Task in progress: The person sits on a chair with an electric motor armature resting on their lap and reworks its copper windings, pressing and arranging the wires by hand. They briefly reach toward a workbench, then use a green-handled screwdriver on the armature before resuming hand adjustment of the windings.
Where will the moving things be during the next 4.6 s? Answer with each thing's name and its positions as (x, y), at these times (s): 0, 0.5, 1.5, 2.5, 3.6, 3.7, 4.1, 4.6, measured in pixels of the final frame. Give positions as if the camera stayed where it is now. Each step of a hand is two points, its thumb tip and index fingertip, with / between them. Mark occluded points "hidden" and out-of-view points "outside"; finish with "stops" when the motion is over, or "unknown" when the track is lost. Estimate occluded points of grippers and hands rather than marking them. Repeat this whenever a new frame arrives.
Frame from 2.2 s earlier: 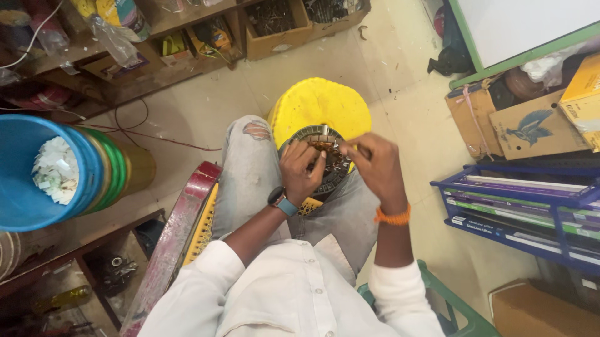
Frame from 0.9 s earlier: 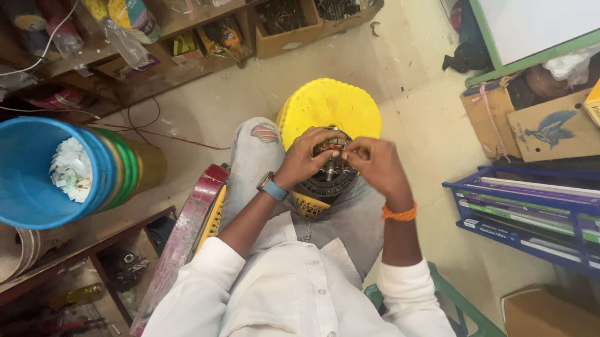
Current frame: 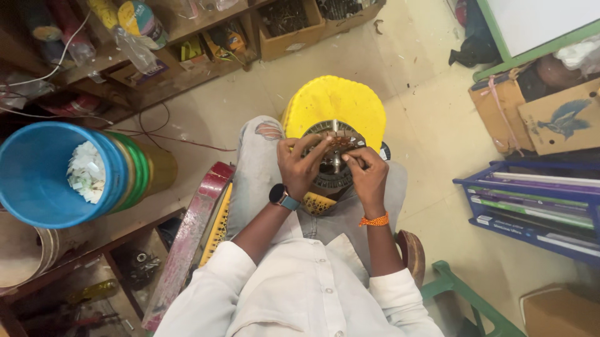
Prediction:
left hand: (324, 149)/(328, 139) (316, 151)/(308, 133) (339, 155)/(335, 152) (339, 150)/(341, 129) (343, 162)/(355, 150) (349, 163)/(347, 158) (341, 150)/(335, 151) (346, 148)/(345, 114)
right hand: (345, 157)/(350, 155) (346, 161)/(346, 158) (344, 132)/(348, 129) (353, 146)/(354, 145) (351, 175)/(354, 172) (355, 178)/(359, 174) (339, 124)/(344, 120) (351, 125)/(352, 123)

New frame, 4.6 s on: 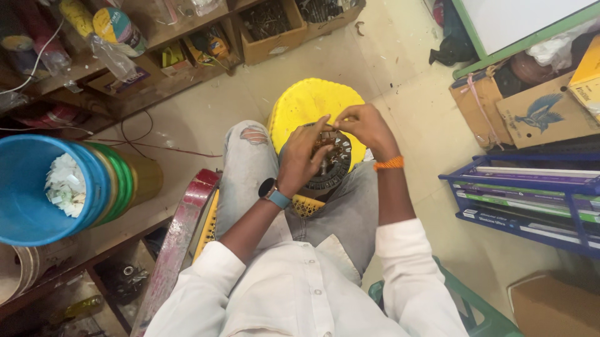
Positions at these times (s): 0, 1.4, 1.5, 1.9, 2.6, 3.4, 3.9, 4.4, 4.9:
left hand: (330, 149)/(328, 115) (326, 157)/(323, 153) (323, 154)/(318, 154) (326, 148)/(319, 148) (330, 147)/(332, 127) (318, 148)/(306, 118) (324, 147)/(322, 113) (248, 169)/(247, 161) (137, 130)/(134, 124)
right hand: (335, 126)/(336, 124) (336, 155)/(340, 153) (330, 132)/(334, 130) (322, 119)/(322, 120) (343, 126)/(346, 124) (333, 158)/(334, 154) (335, 161)/(334, 156) (344, 171)/(343, 167) (340, 168)/(343, 163)

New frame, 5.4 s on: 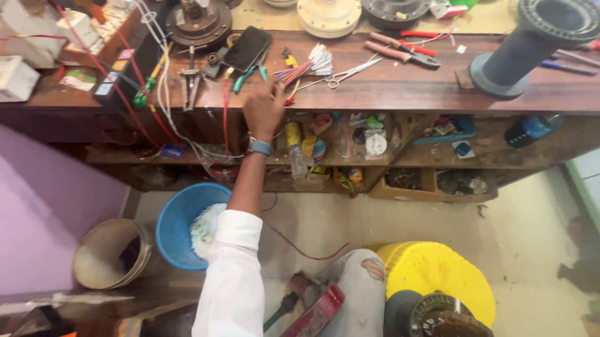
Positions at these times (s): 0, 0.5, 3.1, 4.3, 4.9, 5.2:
left hand: (280, 85)/(278, 82) (210, 146)/(212, 148) (309, 316)/(298, 314) outside outside outside

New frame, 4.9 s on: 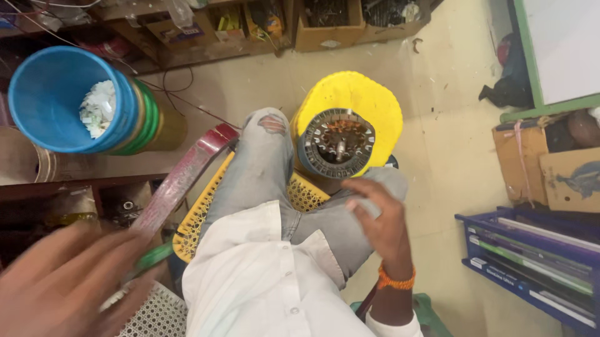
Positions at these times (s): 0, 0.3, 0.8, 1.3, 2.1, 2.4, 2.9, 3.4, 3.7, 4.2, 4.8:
green-handled screwdriver: (141, 267) (339, 222) (397, 138) (391, 139) (367, 133) (360, 128) (398, 132) (390, 134) (368, 126) (354, 150) (391, 142)
left hand: (145, 274)/(140, 236) (344, 231)/(345, 208) (332, 150)/(335, 117) (340, 144)/(344, 125) stops
right hand: (347, 202)/(351, 180) (330, 228)/(335, 212) (402, 136)/(400, 129) (394, 135)/(390, 133) (355, 127)/(363, 125) (352, 126)/(359, 122) (386, 130)/(393, 126) (380, 131)/(387, 126) (356, 126)/(364, 123) (344, 143)/(355, 138) (391, 140)/(392, 135)

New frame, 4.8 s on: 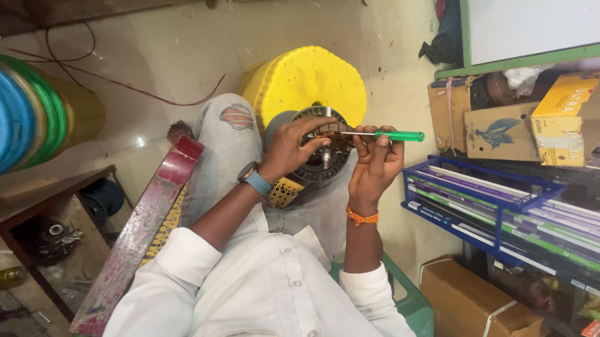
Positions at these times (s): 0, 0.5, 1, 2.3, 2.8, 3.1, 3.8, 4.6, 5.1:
green-handled screwdriver: (381, 135) (377, 127) (356, 130) (383, 121) (376, 125) (360, 125) (374, 136) (411, 133) (386, 133)
left hand: (328, 144)/(333, 118) (328, 143)/(332, 117) (327, 144)/(332, 117) (328, 143)/(333, 116) (327, 143)/(333, 115) (327, 144)/(332, 116) (327, 143)/(332, 115) (316, 149)/(331, 139) (327, 136)/(330, 108)
right hand: (385, 136)/(383, 128) (371, 127)/(373, 121) (348, 132)/(352, 126) (380, 121)/(380, 114) (365, 125)/(369, 116) (347, 129)/(354, 122) (363, 135)/(369, 127) (414, 130)/(412, 118) (388, 130)/(386, 121)

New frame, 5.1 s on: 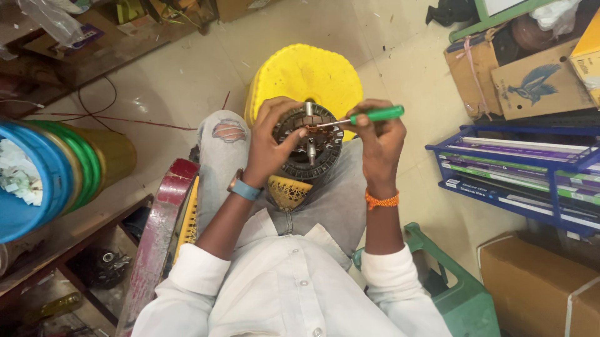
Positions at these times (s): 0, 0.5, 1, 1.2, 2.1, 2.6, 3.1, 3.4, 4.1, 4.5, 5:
green-handled screwdriver: (361, 118) (343, 103) (346, 127) (345, 113) (370, 135) (302, 176) (303, 162) (245, 156) (361, 80) (255, 51) outside
left hand: (305, 134)/(299, 106) (313, 139)/(308, 114) (309, 136)/(303, 108) (314, 136)/(312, 113) (312, 145)/(304, 106) (305, 182)/(312, 175) (303, 159)/(298, 131) (236, 136)/(237, 121) (378, 83)/(378, 67) (263, 61)/(247, 15) outside
right hand: (360, 116)/(360, 106) (332, 109)/(335, 102) (334, 131)/(340, 121) (332, 115)/(337, 102) (358, 133)/(357, 125) (320, 183)/(317, 170) (293, 154)/(295, 146) (294, 158)/(296, 152) (312, 146)/(312, 144) (338, 138)/(339, 137) (388, 159)/(389, 157)

